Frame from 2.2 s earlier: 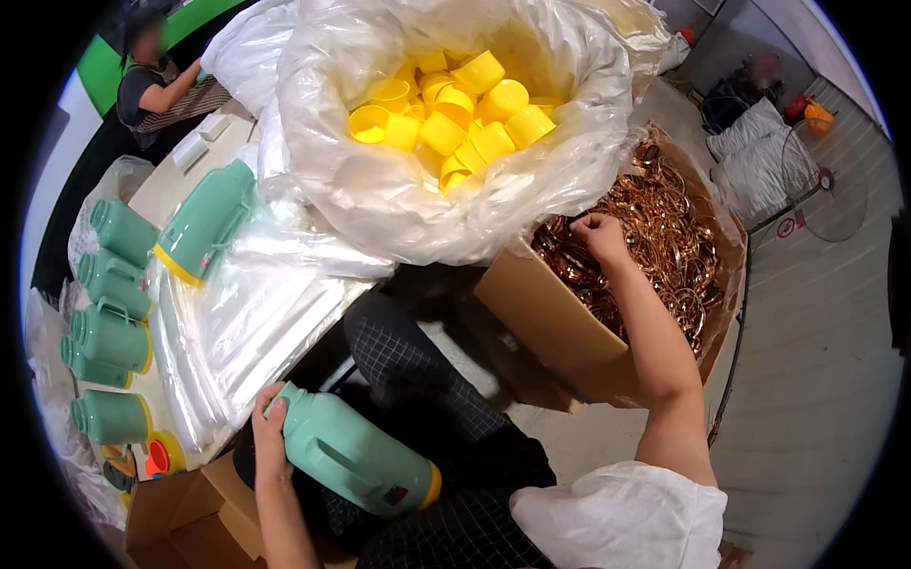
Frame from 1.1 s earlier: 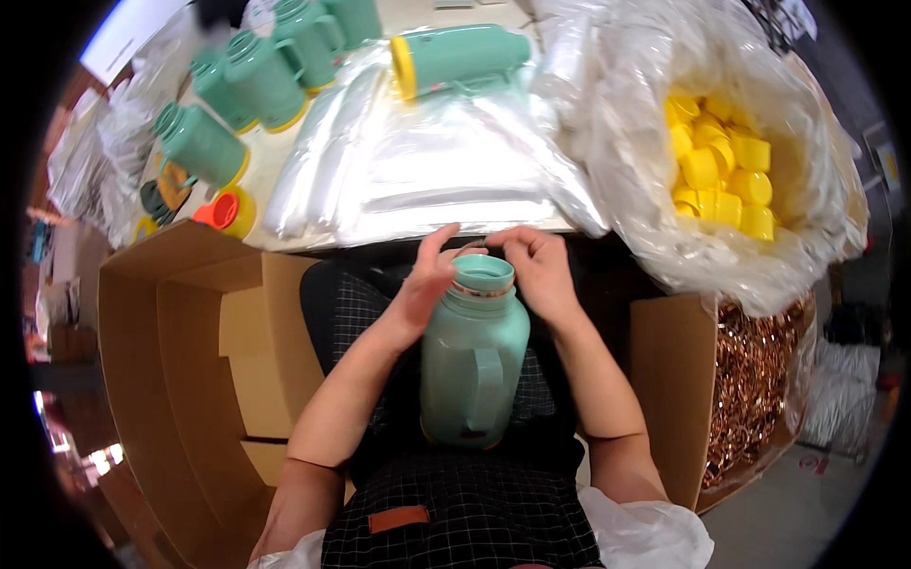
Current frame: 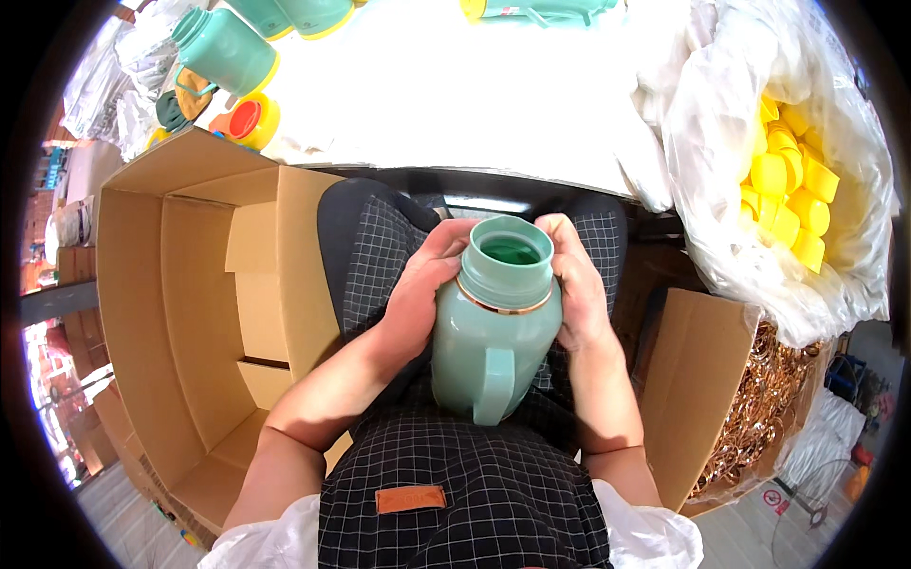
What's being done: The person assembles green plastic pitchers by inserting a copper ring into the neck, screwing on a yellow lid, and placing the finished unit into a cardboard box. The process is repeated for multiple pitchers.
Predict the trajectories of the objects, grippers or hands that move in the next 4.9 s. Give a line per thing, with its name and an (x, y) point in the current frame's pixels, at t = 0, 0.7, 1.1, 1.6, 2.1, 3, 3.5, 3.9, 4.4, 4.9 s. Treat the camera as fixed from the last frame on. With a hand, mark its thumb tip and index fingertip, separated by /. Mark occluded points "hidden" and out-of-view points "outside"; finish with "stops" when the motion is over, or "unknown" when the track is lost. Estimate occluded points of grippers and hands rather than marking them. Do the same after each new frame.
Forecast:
green pitcher with yellow base: (494, 327) (584, 294) (498, 269) (434, 182) (517, 322) (507, 300) (507, 300) (507, 300) (507, 300) (358, 249)
copper ring: (504, 296) (644, 279) (533, 365) (489, 262) hidden hidden hidden hidden hidden hidden
yellow plastic lid: hidden (809, 185) (791, 179) (638, 291) (435, 358) (421, 346) (415, 341) (415, 341) (415, 341) (379, 365)
clear plastic bag: hidden hidden hidden hidden hidden (510, 125) (550, 155) (566, 165) (589, 216) (349, 237)
left hand: (463, 264)/(488, 228) (428, 267)/(444, 260) (459, 314)/(466, 271) (401, 244)/(398, 208) (461, 305)/(472, 304) (521, 139)/(514, 138) (544, 141)/(548, 155) (562, 177)/(567, 183) (538, 211)/(536, 174) (328, 332)/(292, 306)
right hand: (544, 258)/(536, 239) (665, 305)/(699, 238) (772, 167)/(805, 177) (670, 281)/(656, 243) (592, 253)/(575, 214) (548, 227)/(539, 203) (555, 171)/(562, 174) (565, 185)/(561, 177) (626, 265)/(624, 270) (412, 373)/(399, 325)

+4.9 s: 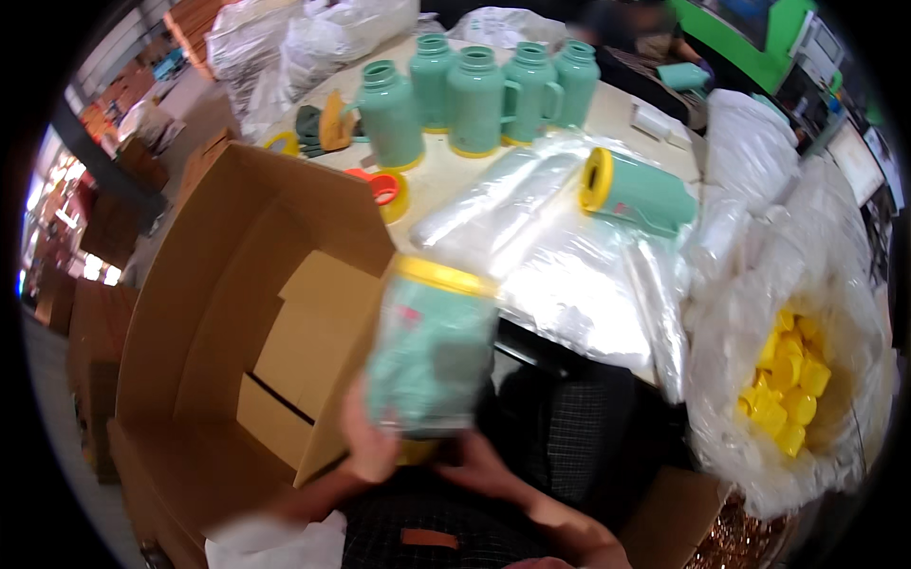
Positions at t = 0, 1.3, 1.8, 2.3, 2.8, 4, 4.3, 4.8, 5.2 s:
green pitcher with yellow base: (390, 118) (391, 121) (476, 162) (503, 427) (480, 420) (472, 412) (474, 415) (499, 423) (494, 428)
copper ring: hidden hidden hidden hidden hidden (727, 544) (741, 549) (582, 368) (526, 383)
left hand: (387, 406)/(368, 372) (384, 83)/(372, 66) (426, 104)/(420, 85) (533, 334)/(565, 303) (503, 354)/(514, 323) (499, 335)/(507, 324) (507, 341)/(514, 329) (527, 346)/(538, 327) (507, 370)/(517, 346)
right hand: (430, 469)/(434, 426) (415, 436)/(408, 426) (492, 389)/(519, 364) (536, 467)/(504, 422) (728, 534)/(725, 534) (735, 535)/(735, 533) (750, 544)/(748, 542) (627, 372)/(626, 355) (552, 395)/(554, 388)

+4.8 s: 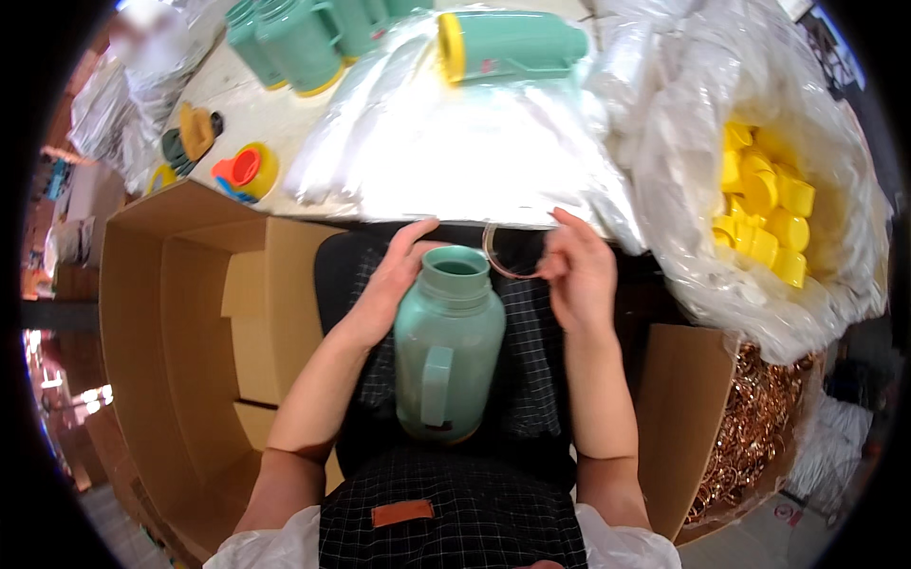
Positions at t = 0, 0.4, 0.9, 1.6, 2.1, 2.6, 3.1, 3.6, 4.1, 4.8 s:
green pitcher with yellow base: (448, 346) (452, 351) (449, 353) (453, 348) (467, 314) (435, 247) (405, 272) (502, 369) (501, 362) (496, 346)
copper ring: (514, 252) (452, 294) (448, 314) (452, 316) (504, 396) (485, 305) (444, 365) hidden hidden hidden
yellow plastic lid: hidden hidden hidden hidden hidden (743, 209) (447, 381) (409, 383) (415, 370) (414, 386)
clear plastic bag: hidden hidden hidden hidden hidden hidden hidden (492, 157) (487, 186) (519, 228)
left hand: (421, 255)/(441, 227) (424, 288)/(428, 256) (414, 304)/(416, 273) (405, 269)/(414, 252) (432, 357)/(444, 317) (406, 302)/(406, 272) (363, 316)/(370, 274) (478, 175)/(477, 141) (496, 204)/(494, 203) (516, 198)/(515, 215)
right hand: (568, 239)/(562, 220) (488, 295)/(486, 288) (482, 297)/(481, 288) (456, 321)/(475, 246) (690, 243)/(701, 223) (718, 212)/(741, 198) (520, 365)/(541, 309) (539, 302)/(520, 279) (531, 282)/(515, 261) (537, 243)/(538, 241)

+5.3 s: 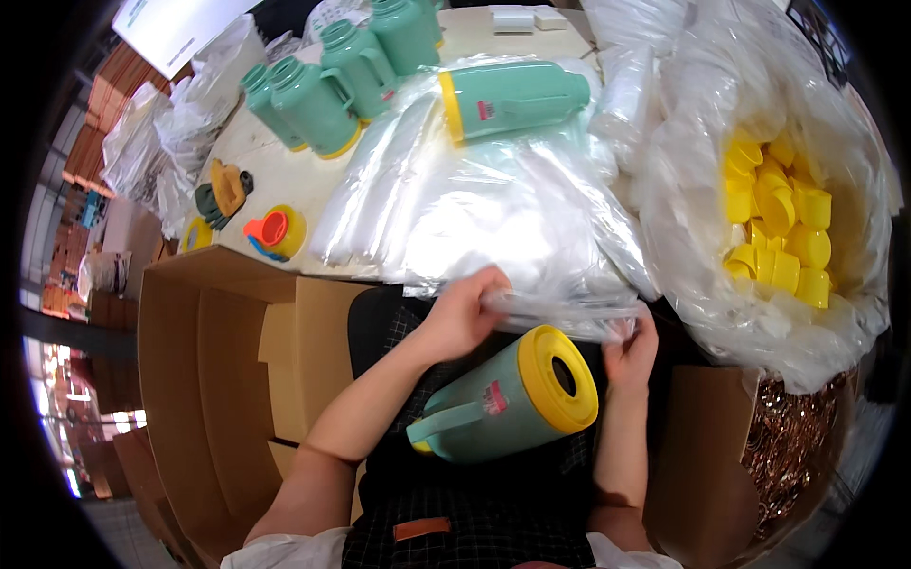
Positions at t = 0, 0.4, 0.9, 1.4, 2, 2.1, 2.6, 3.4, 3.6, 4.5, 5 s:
green pitcher with yellow base: (505, 398) (495, 374) (258, 421) (292, 493) hidden hidden hidden hidden hidden hidden hidden
green pitcher with yellow base: (315, 107) (315, 107) (315, 107) (315, 107) (311, 112) (323, 109) (380, 323) (458, 401) (457, 398) (478, 406) (471, 407)
copper ring: hidden hidden hidden hidden hidden hidden hidden hidden hidden (482, 368) (467, 382)
yellow plastic lid: (421, 442) (340, 479) (267, 503) (277, 515) hidden hidden hidden hidden hidden hidden hidden
clear plastic bag: (562, 310) (536, 331) (248, 408) (291, 473) hidden hidden hidden hidden hidden hidden hidden
left hand: (504, 315)/(503, 304) (434, 411)/(422, 364) (225, 452)/(211, 431) (321, 497)/(326, 481) (298, 80)/(277, 65) (315, 77)/(296, 73) (312, 247)/(321, 222) (451, 325)/(463, 305) (447, 324)/(460, 301) (467, 373)/(464, 321) (452, 381)/(440, 334)
right hand: (637, 307)/(638, 305) (517, 424)/(527, 400) (367, 498)/(341, 480) (426, 432)/(418, 425) (430, 402)/(428, 394) (427, 397)/(424, 389) (560, 412)/(567, 407) (751, 422)/(752, 425) (774, 417)/(780, 413) (514, 359)/(509, 349) (485, 389)/(509, 378)

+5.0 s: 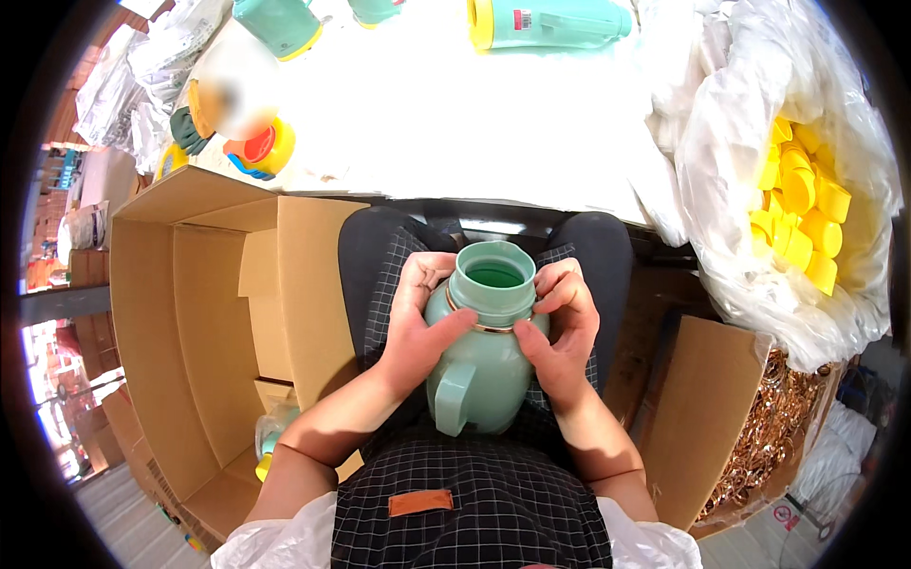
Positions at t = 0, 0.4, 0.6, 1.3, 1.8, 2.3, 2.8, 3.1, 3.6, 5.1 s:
green pitcher with yellow base: (483, 344) (480, 346) (479, 352) (573, 320) (519, 304) (469, 237) (545, 345) (530, 341) (538, 337) (509, 309)
copper ring: (491, 319) (488, 329) (486, 340) (605, 313) (535, 400) (521, 313) hidden hidden hidden hidden
yellow plastic lid: hidden hidden hidden hidden (779, 176) (695, 310) (545, 354) (440, 374) hidden hidden
clear plastic bag: hidden hidden hidden hidden hidden hidden hidden (514, 137) (525, 164) (550, 281)
left hand: (472, 317)/(458, 261) (457, 326)/(459, 255) (442, 318)/(455, 262) (433, 246)/(448, 233) (463, 333)/(471, 277) (433, 289)/(430, 249) (474, 371)/(498, 333) (532, 159)/(533, 111) (528, 186)/(522, 183) (446, 355)/(445, 309)
right hand: (511, 327)/(541, 315) (528, 311)/(527, 275) (526, 300)/(514, 272) (611, 308)/(647, 229) (790, 187)/(790, 172) (727, 331)/(734, 276) (658, 295)/(629, 237) (583, 326)/(580, 260) (587, 326)/(589, 261) (522, 379)/(528, 353)

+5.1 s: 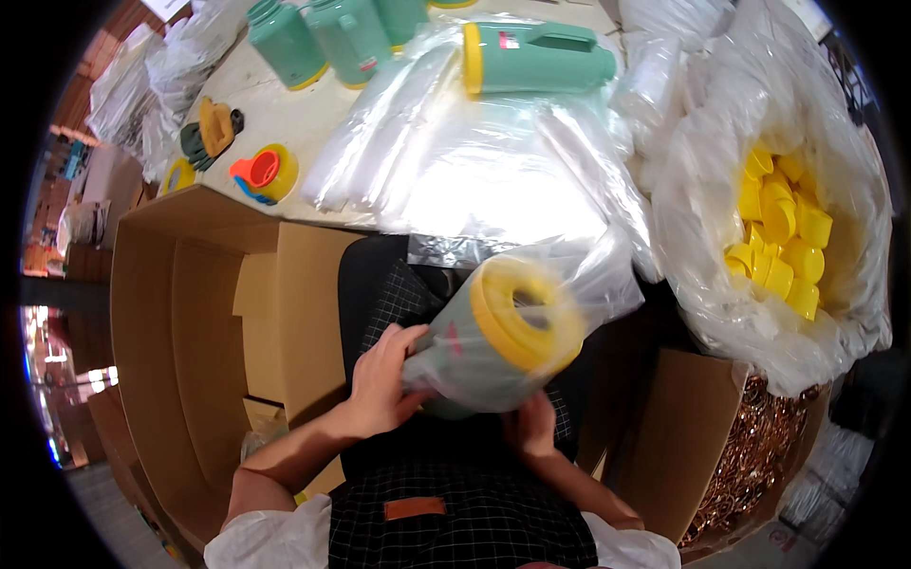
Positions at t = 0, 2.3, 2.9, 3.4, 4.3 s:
green pitcher with yellow base: (350, 37) (345, 198) (451, 346) (456, 352) (453, 363)
copper ring: hidden hidden (726, 417) (737, 366) (453, 331)
left hand: (428, 380)/(428, 336) (254, 132)/(269, 95) (463, 290)/(463, 232) (436, 276)/(458, 246) (427, 321)/(429, 280)
right hand: (501, 408)/(507, 383) (500, 346)/(505, 339) (733, 410)/(732, 412) (749, 361)/(748, 349) (483, 323)/(473, 287)

